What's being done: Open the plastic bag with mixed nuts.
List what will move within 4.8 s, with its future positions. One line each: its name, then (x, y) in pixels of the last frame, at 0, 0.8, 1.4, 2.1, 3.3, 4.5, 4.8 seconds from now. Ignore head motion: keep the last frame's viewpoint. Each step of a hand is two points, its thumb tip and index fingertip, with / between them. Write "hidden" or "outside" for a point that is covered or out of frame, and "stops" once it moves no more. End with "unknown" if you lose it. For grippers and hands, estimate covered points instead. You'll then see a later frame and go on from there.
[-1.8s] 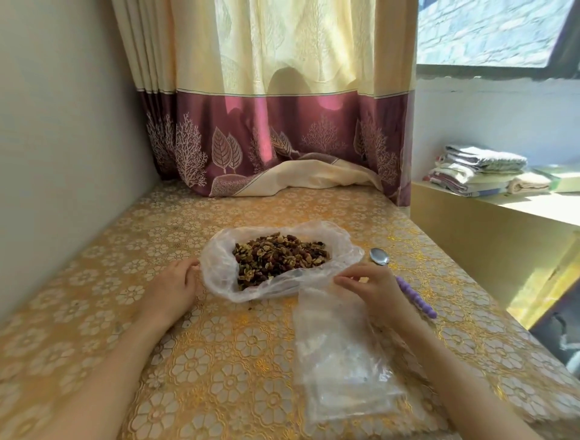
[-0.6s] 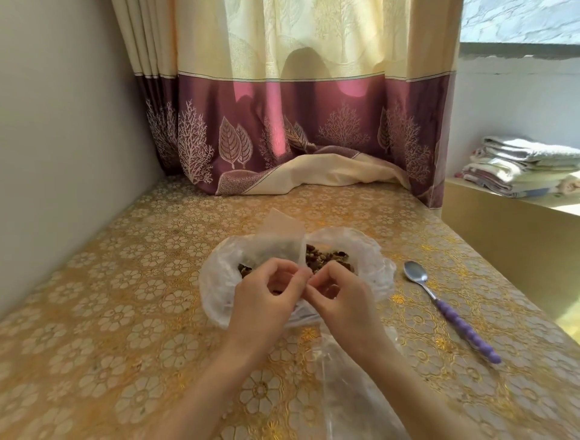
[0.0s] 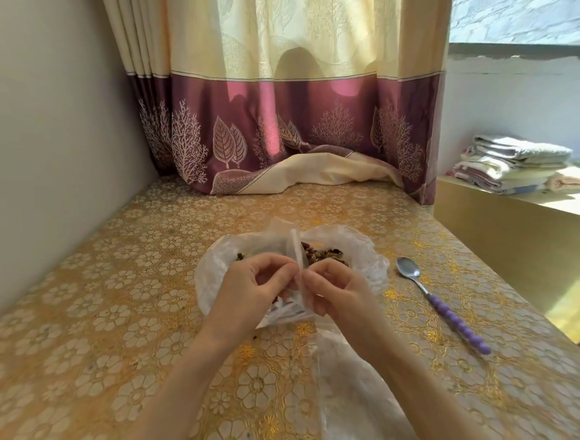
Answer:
small transparent zip bag: (279, 254) (285, 246) (300, 256) (293, 268) (293, 268) (281, 280) (279, 278)
spoon with purple handle: (440, 305) (440, 305) (440, 305) (440, 305) (440, 305) (440, 305) (431, 295)
left hand: (295, 270)/(302, 270) (303, 273)/(312, 274) (284, 266)/(278, 276) (302, 300)/(291, 240) (291, 287)/(285, 254) (297, 310)/(285, 255) (302, 301)/(284, 246)
right hand: (300, 274)/(299, 285) (304, 274)/(301, 293) (341, 248)/(341, 259) (322, 269)/(321, 261) (304, 284)/(306, 253) (324, 271)/(322, 248) (430, 288)/(434, 287)

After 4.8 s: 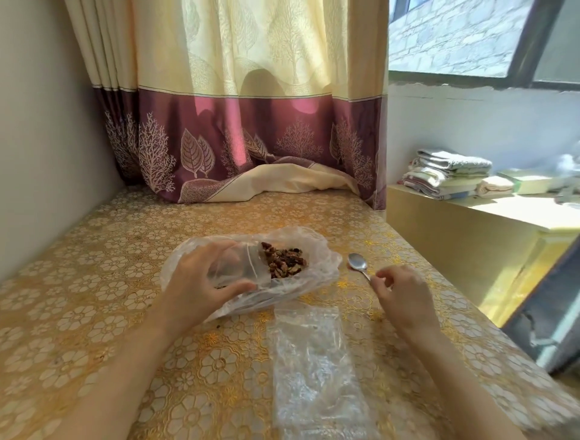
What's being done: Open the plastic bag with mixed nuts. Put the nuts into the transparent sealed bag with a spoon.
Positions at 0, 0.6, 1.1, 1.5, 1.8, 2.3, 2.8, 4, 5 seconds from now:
small transparent zip bag: (237, 267) (187, 263) (186, 263) (191, 266) (191, 266) (189, 265) (185, 265) (159, 259) (181, 266)
spoon with purple handle: (373, 282) (347, 246) (317, 247) (319, 245) (317, 251) (315, 252) (313, 245) (269, 218) (311, 250)
left hand: (258, 286)/(243, 242) (216, 269)/(187, 237) (210, 272)/(185, 242) (214, 276)/(185, 245) (216, 276)/(188, 245) (212, 271)/(187, 245) (208, 268)/(185, 246) (196, 259)/(171, 236) (209, 272)/(186, 241)
right hand: (372, 275)/(376, 275) (351, 252)/(359, 256) (331, 236)/(324, 244) (327, 244)/(322, 243) (329, 243)/(320, 249) (325, 242)/(312, 257) (336, 235)/(320, 246) (298, 208)/(287, 213) (327, 241)/(315, 252)

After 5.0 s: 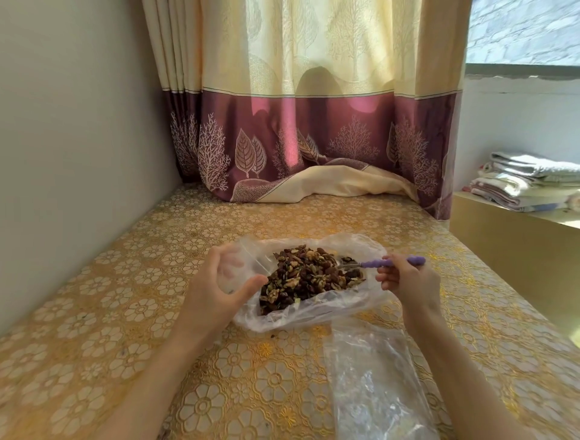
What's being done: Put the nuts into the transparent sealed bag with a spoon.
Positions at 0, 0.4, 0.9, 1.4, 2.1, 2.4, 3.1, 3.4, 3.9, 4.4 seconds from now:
small transparent zip bag: (240, 270) (240, 271) (236, 268) (229, 268) (223, 265) (222, 265) (244, 275) (245, 275) (246, 277) (240, 273)
spoon with purple handle: (374, 263) (374, 263) (358, 241) (280, 248) (372, 240) (383, 255) (375, 262) (375, 257) (320, 256) (331, 242)
left hand: (269, 281)/(245, 245) (268, 279)/(244, 247) (266, 275)/(243, 247) (260, 271)/(234, 242) (257, 259)/(226, 236) (255, 264)/(230, 238) (275, 284)/(248, 251) (276, 284)/(249, 250) (278, 285)/(255, 254) (269, 272)/(240, 241)
right hand: (390, 254)/(377, 264) (393, 254)/(378, 262) (382, 228)/(362, 242) (299, 229)/(286, 242) (395, 227)/(383, 235) (401, 243)/(381, 254) (386, 250)/(370, 266) (398, 247)/(381, 255) (346, 239)/(326, 253) (356, 240)/(344, 238)

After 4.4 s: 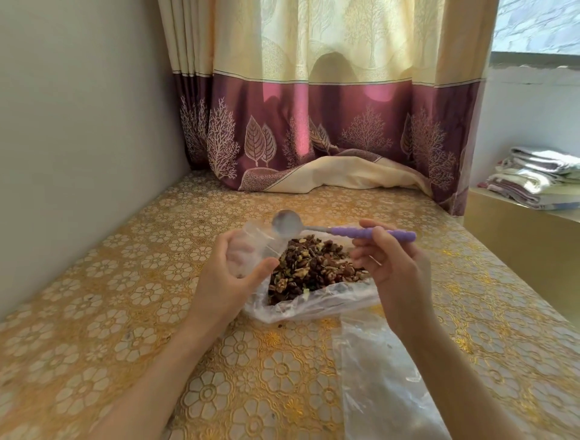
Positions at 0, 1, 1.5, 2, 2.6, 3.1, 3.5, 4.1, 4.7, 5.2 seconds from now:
small transparent zip bag: (249, 259) (222, 253) (252, 259) (257, 261) (257, 260) (256, 260) (255, 260) (248, 258) stops
spoon with purple handle: (345, 231) (374, 250) (377, 254) (376, 254) (379, 253) (345, 235) (320, 243) (392, 244) (384, 257) (385, 249)
left hand: (280, 260)/(249, 227) (247, 238)/(225, 213) (285, 268)/(262, 226) (289, 269)/(262, 230) (291, 268)/(258, 231) (288, 265)/(259, 234) (287, 267)/(264, 237) (282, 259)/(252, 231) (282, 256)/(248, 227) (278, 258)/(251, 233)
right hand: (372, 229)/(359, 227) (385, 242)/(372, 249) (391, 243)/(376, 257) (391, 244)/(378, 253) (401, 241)/(389, 254) (377, 222)/(358, 231) (346, 242)/(328, 235) (411, 236)/(398, 241) (394, 251)/(382, 262) (410, 236)/(390, 250)

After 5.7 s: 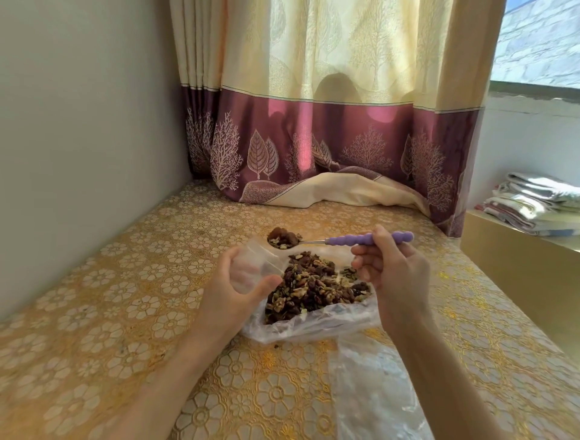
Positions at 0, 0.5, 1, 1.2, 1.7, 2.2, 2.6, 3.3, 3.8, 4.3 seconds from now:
small transparent zip bag: (251, 273) (239, 273) (224, 278) (226, 277) (237, 274) (242, 273) (246, 274) (247, 276) (248, 281) (247, 282)
spoon with purple handle: (342, 240) (315, 243) (380, 257) (374, 264) (359, 269) (366, 263) (358, 242) (335, 237) (393, 265) (380, 278)
left hand: (283, 282)/(250, 244) (273, 271)/(240, 240) (249, 257)/(227, 234) (246, 255)/(229, 233) (268, 273)/(239, 240) (271, 278)/(248, 248) (273, 283)/(249, 247) (276, 284)/(249, 248) (276, 289)/(251, 254) (275, 292)/(250, 255)
right hand: (375, 226)/(358, 245) (342, 238)/(328, 237) (395, 250)/(381, 256) (387, 253)/(375, 263) (373, 260)/(357, 271) (388, 256)/(374, 268) (386, 232)/(372, 248) (365, 234)/(350, 234) (413, 253)/(394, 266) (398, 262)/(381, 280)

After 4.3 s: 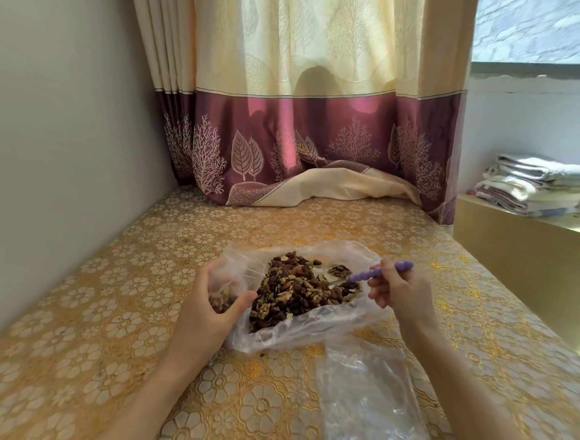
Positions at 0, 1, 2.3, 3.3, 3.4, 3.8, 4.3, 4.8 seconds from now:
small transparent zip bag: (227, 290) (224, 291) (216, 286) (219, 286) stops
spoon with purple handle: (367, 275) (324, 235) (383, 260) (390, 273) (392, 272) (390, 272) (380, 273) (375, 261)
left hand: (256, 299)/(231, 262) (252, 296)/(227, 261) (241, 284)/(218, 253) (243, 287)/(221, 258) (243, 286)/(221, 258) (242, 285)/(220, 257) (243, 288)/(222, 259) (246, 287)/(225, 258)
right hand: (384, 257)/(368, 277) (358, 214)/(339, 235) (411, 243)/(396, 253) (415, 250)/(400, 267) (418, 250)/(403, 266) (414, 250)/(398, 266) (396, 255)/(383, 272) (402, 243)/(386, 259)

